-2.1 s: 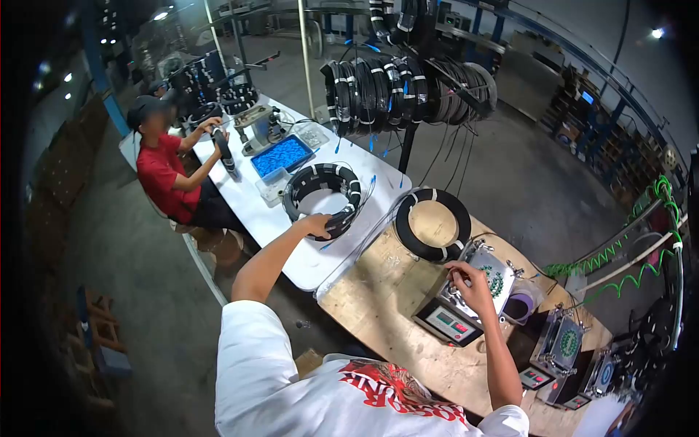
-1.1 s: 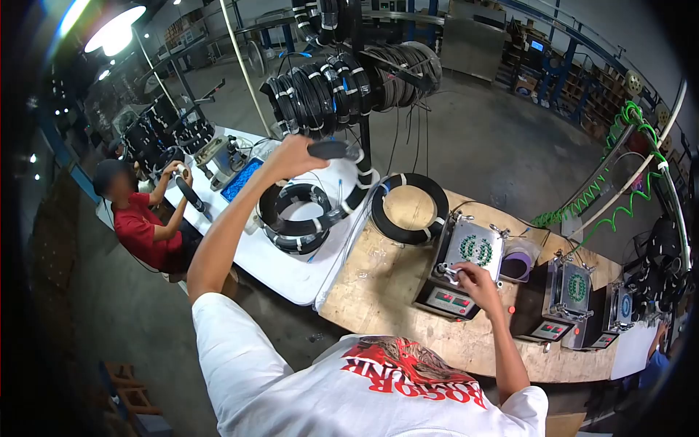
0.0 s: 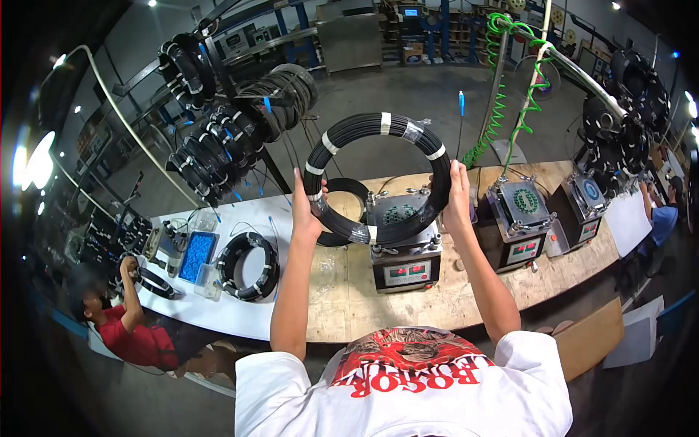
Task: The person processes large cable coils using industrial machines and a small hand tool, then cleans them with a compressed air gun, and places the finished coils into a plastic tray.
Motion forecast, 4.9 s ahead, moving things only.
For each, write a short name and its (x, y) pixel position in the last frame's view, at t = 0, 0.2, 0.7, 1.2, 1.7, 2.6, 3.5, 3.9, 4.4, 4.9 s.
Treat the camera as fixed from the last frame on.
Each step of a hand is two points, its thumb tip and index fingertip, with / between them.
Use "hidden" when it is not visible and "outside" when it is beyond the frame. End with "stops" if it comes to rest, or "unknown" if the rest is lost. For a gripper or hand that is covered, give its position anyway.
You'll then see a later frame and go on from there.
black cable coil with blue connectors: (377, 178) (382, 178) (400, 219) (408, 263) (410, 264) (408, 266) (416, 291) (412, 280) stops
left hand: (294, 169)/(317, 178) (297, 178)/(316, 178) (323, 195)/(335, 207) (340, 241)/(348, 234) (347, 248)/(358, 240) (349, 259)/(352, 250) (397, 294)/(394, 285) (400, 246)/(413, 234) (401, 222)/(414, 236) (420, 252)/(415, 270)
right hand: (456, 161)/(445, 167) (465, 159)/(455, 166) (479, 184)/(462, 181) (458, 234)/(456, 219) (457, 246)/(456, 233) (459, 264)/(460, 261) (441, 284)/(443, 278) (422, 256)/(423, 251) (413, 251)/(414, 248) (429, 247)/(429, 247)

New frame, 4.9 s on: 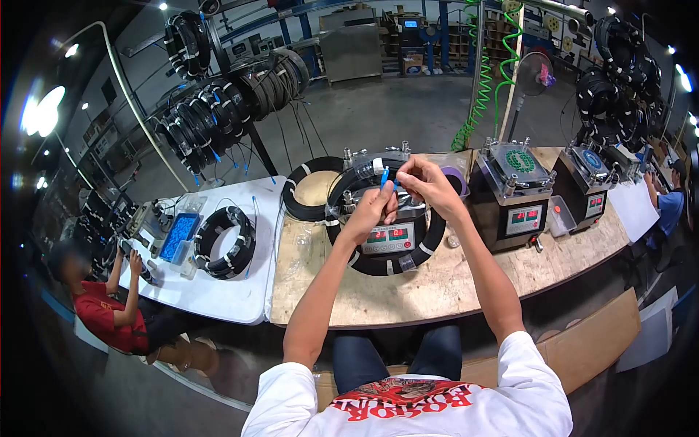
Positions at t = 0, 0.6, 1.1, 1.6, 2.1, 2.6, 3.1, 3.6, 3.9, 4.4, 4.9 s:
left hand: (389, 180)/(386, 208) (383, 208)/(383, 233) (394, 218)/(388, 242) (372, 223)/(373, 247) (365, 228)/(370, 251) (364, 223)/(371, 247) (365, 181)/(376, 203) (367, 173)/(388, 182) (372, 175)/(394, 173) (374, 172)/(380, 170) (345, 177)/(354, 177)
right hand: (399, 173)/(401, 177) (390, 192)/(385, 179) (395, 189)/(395, 191) (458, 211)/(458, 215) (561, 220)/(561, 223) (543, 190)/(540, 180) (385, 230)/(389, 219) (376, 203)/(377, 201) (384, 197)/(384, 197) (379, 202)/(378, 203) (395, 162)/(396, 145)

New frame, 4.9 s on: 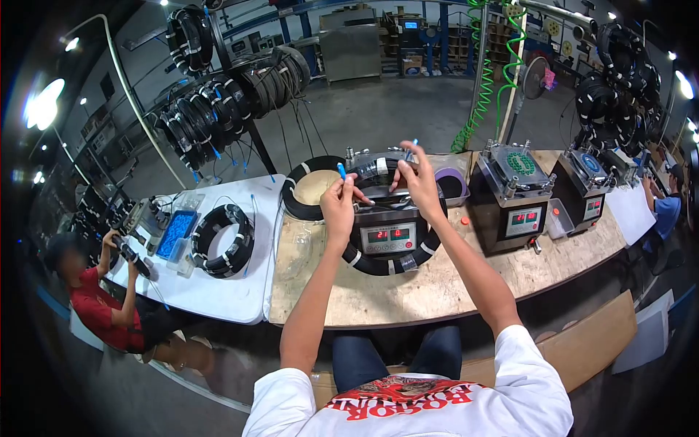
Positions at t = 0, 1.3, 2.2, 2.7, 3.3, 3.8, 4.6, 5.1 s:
left hand: (349, 176)/(358, 177) (360, 145)/(356, 144) (360, 152)/(359, 149) (361, 150)/(360, 148) (360, 153)/(360, 152) (363, 156)/(363, 155) (362, 153)/(362, 151) (361, 153)/(362, 150)
right hand: (400, 162)/(401, 145) (394, 147)/(396, 143) (392, 155)/(385, 155) (390, 156)/(384, 153) (386, 157)/(381, 156) (394, 155)/(388, 153) (388, 159)/(383, 157) (386, 159)/(377, 155)

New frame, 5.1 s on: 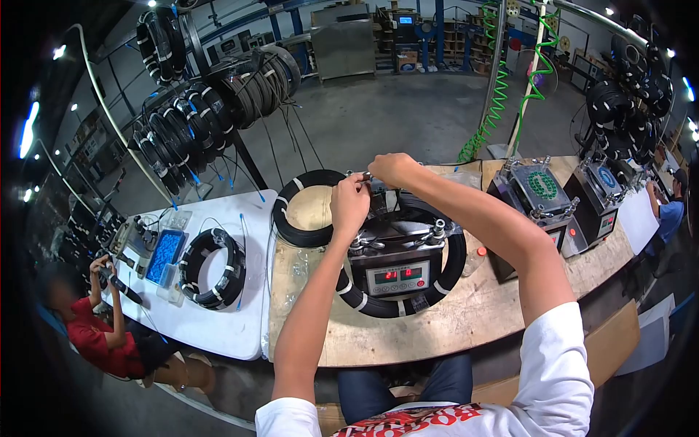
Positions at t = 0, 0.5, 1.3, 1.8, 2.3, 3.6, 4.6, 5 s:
left hand: (365, 182)/(366, 177) (366, 182)/(365, 177) (371, 181)/(370, 179) (375, 186)/(375, 183) (384, 180)/(385, 176) (335, 229)/(335, 219) (369, 244)/(354, 222) (366, 243)/(353, 223)
right hand: (395, 186)/(383, 180) (397, 184)/(393, 179) (399, 229)/(399, 193) (402, 231)/(395, 197) (402, 228)/(396, 197) (427, 204)/(421, 189) (420, 157)/(420, 169) (418, 157)/(421, 158)

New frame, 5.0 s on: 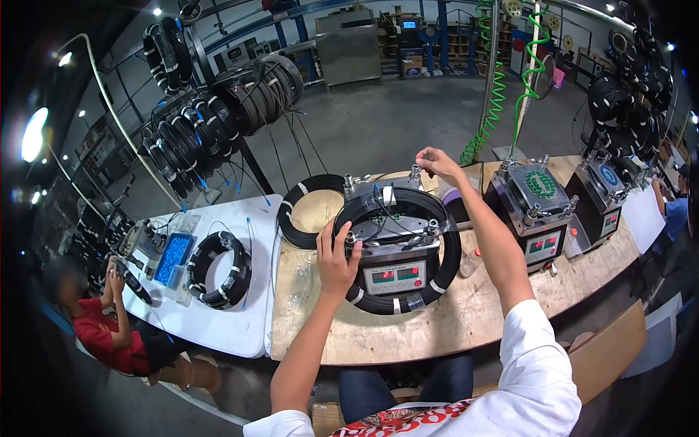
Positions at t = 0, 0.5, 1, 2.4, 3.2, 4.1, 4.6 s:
left hand: (360, 242)/(348, 223) (359, 243)/(347, 223) (357, 244)/(345, 224) (336, 170)/(339, 172) (336, 168)/(340, 167) (333, 180)/(330, 172) (383, 259)/(363, 243)
right hand: (414, 160)/(418, 161) (415, 159)/(413, 164) (414, 154)/(421, 151) (446, 216)/(446, 202) stops

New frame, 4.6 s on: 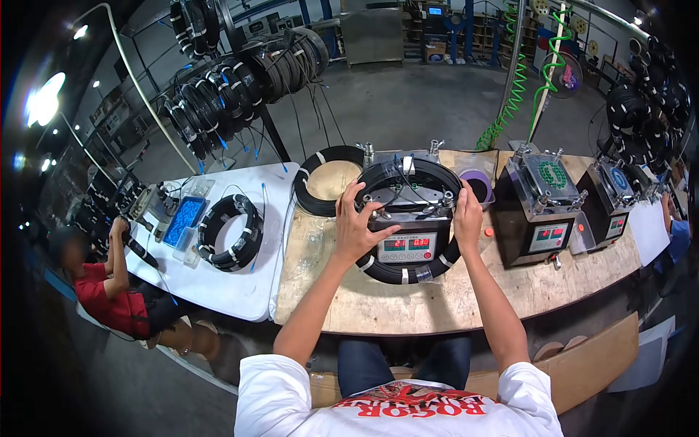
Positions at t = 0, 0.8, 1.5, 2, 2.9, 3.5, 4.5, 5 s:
left hand: (398, 224)/(380, 207) (354, 212)/(348, 212) (359, 216)/(350, 211) (360, 216)/(351, 210) (355, 212)/(352, 210) (355, 212)/(353, 213) stops
right hand: (464, 190)/(462, 182) (469, 192)/(463, 182) (469, 228)/(472, 213) (467, 226)/(474, 211) (453, 220)/(461, 209) (467, 216)/(468, 209) (464, 206)/(467, 197) (459, 228)/(484, 207)

